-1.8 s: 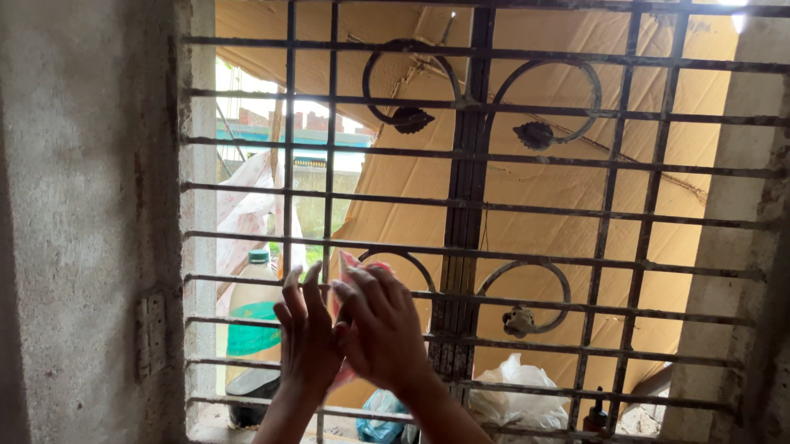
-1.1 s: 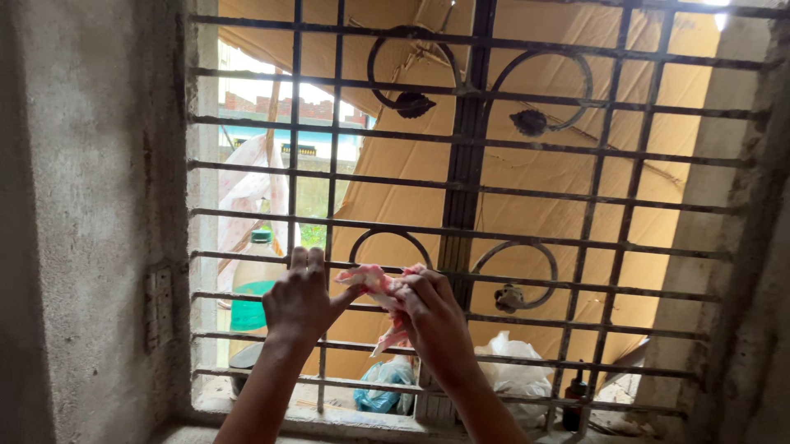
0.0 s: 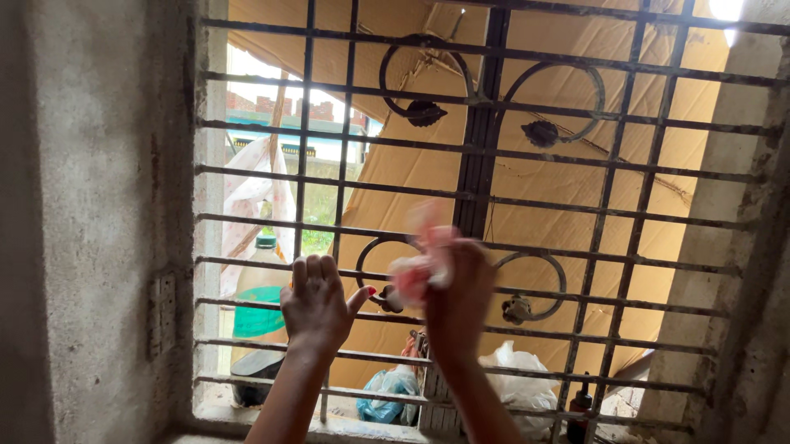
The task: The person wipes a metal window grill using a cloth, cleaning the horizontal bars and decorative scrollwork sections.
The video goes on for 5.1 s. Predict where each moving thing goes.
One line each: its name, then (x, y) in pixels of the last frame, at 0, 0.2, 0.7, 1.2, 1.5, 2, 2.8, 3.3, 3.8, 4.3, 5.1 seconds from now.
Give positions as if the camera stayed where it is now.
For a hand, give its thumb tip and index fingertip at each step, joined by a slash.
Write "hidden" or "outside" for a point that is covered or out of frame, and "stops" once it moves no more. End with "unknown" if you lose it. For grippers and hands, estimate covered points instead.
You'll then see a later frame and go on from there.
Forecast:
pink and white checked cloth: (420, 265) (378, 288) (399, 271) (412, 301) (396, 282) (449, 306) (407, 277) (426, 302) (422, 319) (436, 294) (455, 304)
left hand: (370, 295)/(325, 270) (356, 304)/(326, 270) (366, 296)/(323, 274) (366, 295)/(323, 273) (369, 294)/(326, 271) (370, 292)/(325, 271) (380, 304)/(325, 266) stops
right hand: (420, 283)/(433, 252) (395, 307)/(393, 272) (405, 285)/(408, 257) (423, 306)/(420, 283) (394, 300)/(397, 253) (447, 317)/(463, 281) (411, 303)/(418, 265) (445, 322)/(438, 305) (444, 353)/(431, 339) (440, 322)/(441, 289) (456, 340)/(449, 319)

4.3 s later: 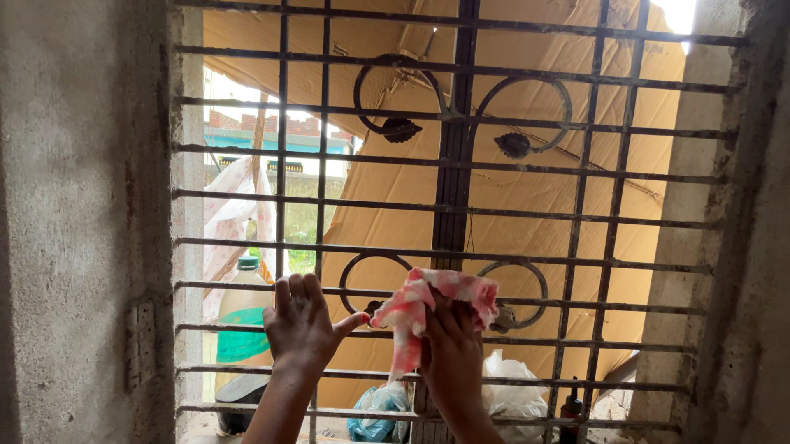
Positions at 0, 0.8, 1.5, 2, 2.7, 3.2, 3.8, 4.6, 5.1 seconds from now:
pink and white checked cloth: (422, 306) (442, 316) (446, 292) (436, 278) (435, 277) (439, 309) (418, 331) (431, 335) (424, 310)
right hand: (427, 334)/(426, 301) (444, 351)/(437, 331) (451, 323)/(447, 317) (414, 315)/(430, 300) (416, 302)/(432, 273) (421, 333)/(454, 289) (417, 352)/(427, 316) (432, 360)/(411, 348) (428, 336)/(427, 307)

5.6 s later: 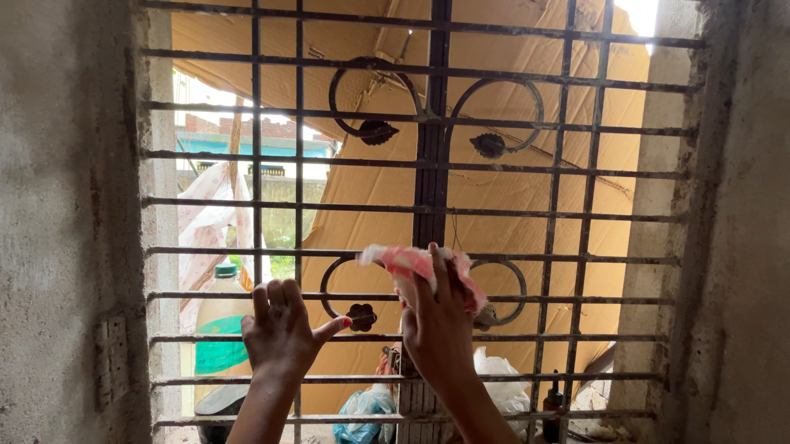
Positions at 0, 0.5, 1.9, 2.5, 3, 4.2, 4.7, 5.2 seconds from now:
pink and white checked cloth: (417, 269) (430, 350) (436, 327) (435, 319) (435, 313) (432, 262) (424, 261) (422, 311)
left hand: (349, 328)/(292, 294) (354, 327)/(297, 294) (400, 344)/(377, 289) (400, 346)/(377, 293) (406, 344)/(374, 294) (393, 345)/(372, 296) stops
right hand: (416, 307)/(410, 275) (428, 379)/(420, 358) (436, 349)/(434, 332) (427, 341)/(430, 328) (415, 331)/(432, 313) (407, 285)/(427, 267) (415, 284)/(426, 283) (418, 328)/(425, 318)

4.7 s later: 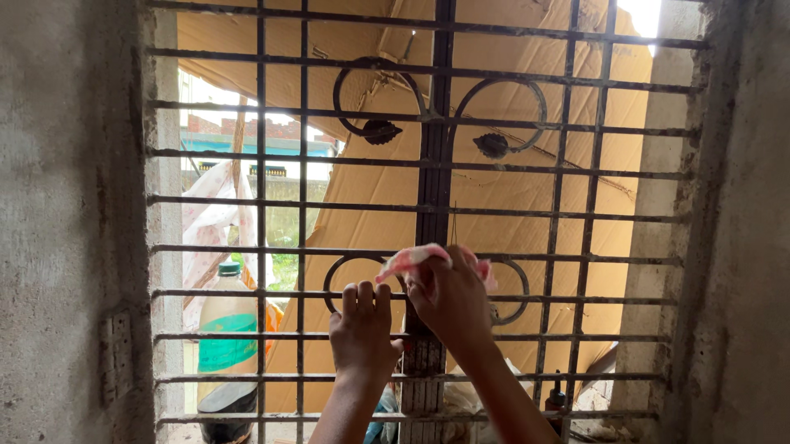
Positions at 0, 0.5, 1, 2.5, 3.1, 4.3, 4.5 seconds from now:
pink and white checked cloth: (426, 260) (424, 310) (435, 331) (437, 360) (434, 290) (476, 301) (485, 304)
left hand: (397, 346)/(375, 291) (395, 348)/(374, 293) (398, 349)/(374, 299) (393, 345)/(377, 297) (394, 345)/(377, 295) (418, 336)/(382, 296) (410, 328)/(381, 293)
right hand: (417, 282)/(428, 281) (419, 326)/(426, 316) (423, 356)/(433, 339) (422, 386)/(423, 370) (415, 313)/(422, 292) (454, 323)/(456, 314) (438, 323)/(442, 310)

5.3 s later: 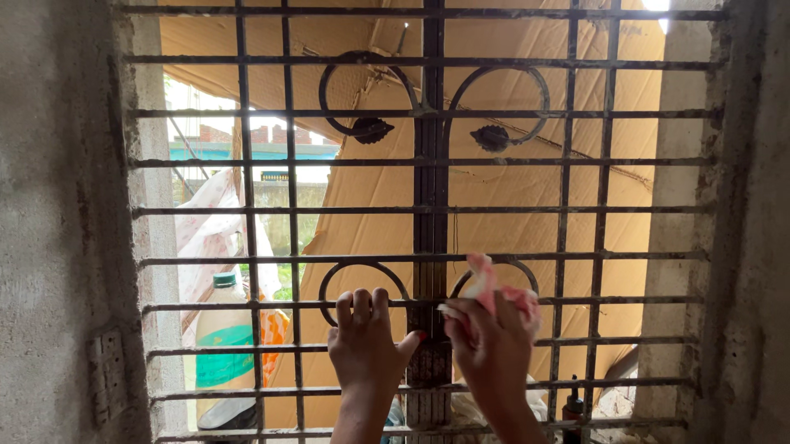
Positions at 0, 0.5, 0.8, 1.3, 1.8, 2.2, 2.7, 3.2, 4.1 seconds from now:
pink and white checked cloth: (496, 292) (530, 298) (509, 315) (502, 308) (474, 301) (457, 278) (483, 285) (473, 282) (434, 324)
left hand: (419, 340)/(380, 301) (427, 343)/(377, 298) (429, 344)/(380, 306) (437, 340)/(380, 302) (428, 340)/(377, 306) (421, 341)/(378, 307) (422, 345)/(377, 306) (424, 345)/(380, 308) (426, 372)/(382, 295)
right hand: (445, 316)/(453, 304) (483, 326)/(487, 313) (459, 343)/(460, 329) (452, 335)/(459, 324) (438, 338)/(436, 318) (427, 312)/(431, 295) (465, 298)/(469, 285) (458, 302)/(469, 287) (415, 343)/(415, 330)

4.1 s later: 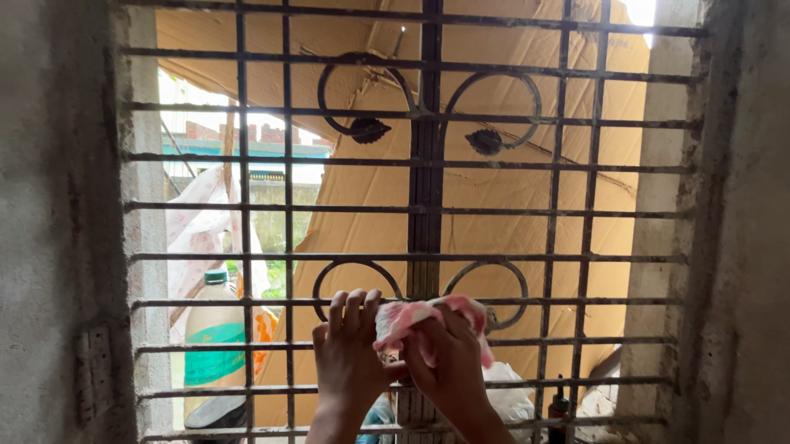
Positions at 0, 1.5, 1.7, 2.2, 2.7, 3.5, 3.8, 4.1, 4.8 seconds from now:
pink and white checked cloth: (427, 321) (430, 385) (434, 376) (424, 364) (434, 366) (441, 366) (450, 368) (433, 314) (421, 291)
left hand: (418, 368)/(375, 292) (441, 405)/(434, 388) (460, 412)/(454, 377) (430, 388)/(430, 362) (447, 380)/(437, 368) (448, 376)/(451, 363) (453, 388)/(459, 369) (424, 329)/(435, 324) (419, 317)/(421, 291)
right hand: (408, 339)/(408, 326) (437, 280)/(455, 256) (439, 274)/(457, 254) (438, 269)/(457, 251) (440, 266)/(459, 254) (441, 268)/(456, 256) (438, 264)/(455, 255) (441, 264)/(456, 253) (441, 267)/(454, 259)

